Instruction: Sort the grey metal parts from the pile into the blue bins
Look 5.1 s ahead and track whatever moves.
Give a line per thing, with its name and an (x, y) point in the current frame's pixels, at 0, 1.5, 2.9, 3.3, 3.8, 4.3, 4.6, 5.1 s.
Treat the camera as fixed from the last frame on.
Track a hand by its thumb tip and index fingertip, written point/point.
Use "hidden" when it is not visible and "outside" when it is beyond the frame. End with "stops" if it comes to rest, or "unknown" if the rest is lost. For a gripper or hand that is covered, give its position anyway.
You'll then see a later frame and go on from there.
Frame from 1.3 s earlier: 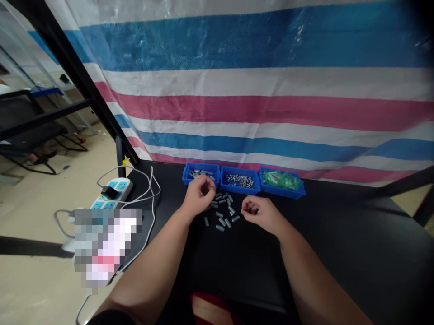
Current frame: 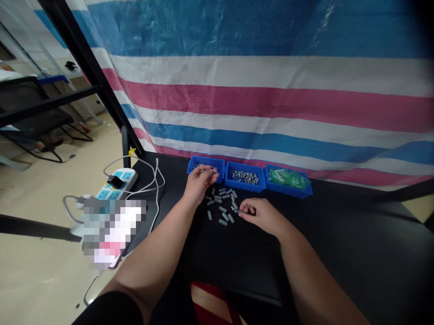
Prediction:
left hand: (214, 169)/(210, 169) (219, 171)/(217, 173) (212, 168)/(208, 172) (212, 168)/(208, 172) (211, 166)/(209, 158) (218, 172)/(216, 173) (224, 180)/(224, 180) (232, 189)/(230, 187)
right hand: (239, 214)/(241, 213) (234, 217)/(234, 213) (235, 213)/(234, 211) (235, 212)/(234, 211) (235, 213)/(234, 211) (239, 209)/(240, 205) (242, 206)/(240, 207) (239, 204)/(241, 201)

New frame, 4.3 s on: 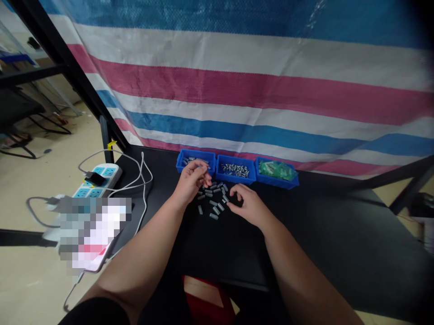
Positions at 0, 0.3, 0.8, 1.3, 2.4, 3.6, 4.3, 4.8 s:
left hand: (208, 166)/(206, 167) (214, 174)/(214, 174) (223, 182)/(221, 181) (202, 160)/(197, 160) (214, 179)/(212, 178) (227, 194)/(227, 189) (202, 162)/(196, 161) (227, 189)/(225, 185)
right hand: (230, 203)/(231, 198) (232, 200)/(231, 200) (229, 198)/(231, 194) (228, 208)/(223, 205) (254, 179)/(259, 168) (227, 194)/(227, 191) (229, 188)/(231, 188) (226, 195)/(228, 193)

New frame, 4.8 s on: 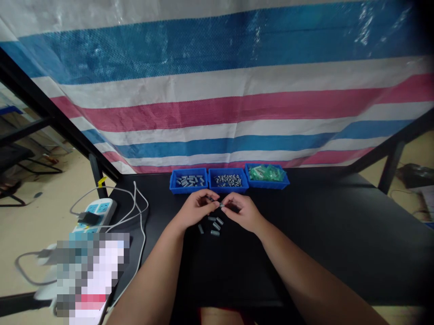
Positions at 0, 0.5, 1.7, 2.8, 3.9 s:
grey metal cylinder: hidden hidden (218, 223) (218, 223) (221, 212)
left hand: (221, 204)/(219, 199) (194, 181)/(193, 184) (210, 193)/(208, 197) (185, 181)/(185, 184) (198, 187)/(198, 189)
right hand: (222, 209)/(224, 207) (220, 227)/(219, 221) (232, 214)/(232, 217) (215, 208)/(213, 187) (224, 217)/(223, 215)

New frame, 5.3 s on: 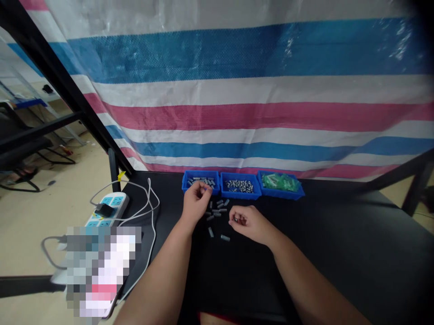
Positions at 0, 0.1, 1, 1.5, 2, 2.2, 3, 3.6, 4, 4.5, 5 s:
grey metal cylinder: hidden hidden hidden (218, 219) (218, 219) (218, 219) (218, 219) (218, 219) (218, 219) (218, 219) (228, 225)
left hand: (210, 188)/(209, 191) (210, 188)/(209, 191) (205, 197)/(206, 196) (207, 206)/(206, 204) (198, 188)/(195, 188) (198, 190)/(196, 190) (203, 186)/(200, 186) (201, 187)/(200, 187) (202, 187)/(201, 188) (205, 210)/(208, 207) (202, 215)/(206, 214)
right hand: (231, 223)/(233, 224) (231, 226)/(233, 228) (231, 215)/(228, 216) (234, 218)/(230, 219) (224, 213)/(223, 203) (228, 218)/(226, 219) (232, 235)/(230, 234) (226, 216)/(226, 213) (228, 214)/(228, 212) (226, 222)/(224, 216) (228, 229)/(228, 225)

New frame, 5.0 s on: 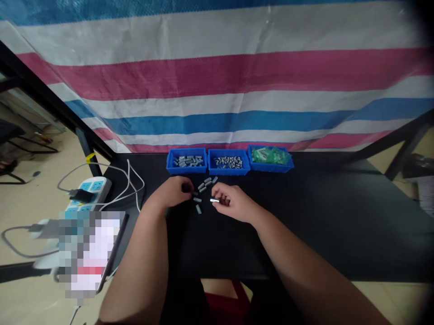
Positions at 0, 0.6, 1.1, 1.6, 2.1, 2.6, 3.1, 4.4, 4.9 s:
left hand: (189, 193)/(193, 191) (190, 185)/(189, 184) (184, 159)/(180, 152) (201, 186)/(202, 180) (197, 188)/(203, 184) (193, 185)/(197, 183) (187, 160)/(185, 155) (205, 183)/(205, 183) (193, 163)/(181, 147)
right hand: (215, 203)/(215, 200) (213, 190)/(216, 188) (220, 187)/(214, 178) (221, 188)/(220, 188) (218, 199)/(220, 199) (213, 189)/(211, 185) (212, 190)/(206, 183) (218, 188)/(216, 187) (216, 193)/(214, 190)

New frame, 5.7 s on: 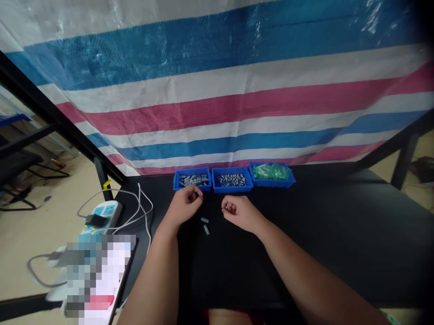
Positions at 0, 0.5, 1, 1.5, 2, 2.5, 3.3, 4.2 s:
grey metal cylinder: (207, 230) (207, 230) (207, 230) (213, 225) (220, 219) hidden hidden hidden
grey metal cylinder: (205, 220) (205, 220) (205, 220) (202, 208) hidden hidden hidden hidden
left hand: (201, 198)/(201, 197) (206, 226)/(209, 219) (201, 223)/(206, 220) (205, 210)/(202, 210) (195, 185)/(191, 173) (201, 204)/(199, 203) (206, 201)/(202, 198) (190, 185)/(190, 184)
right hand: (224, 211)/(223, 211) (219, 213)/(219, 210) (217, 221)/(216, 218) (215, 229)/(213, 230) (220, 223)/(220, 224) (217, 204)/(221, 199) (232, 204)/(233, 202) (228, 216)/(229, 216)

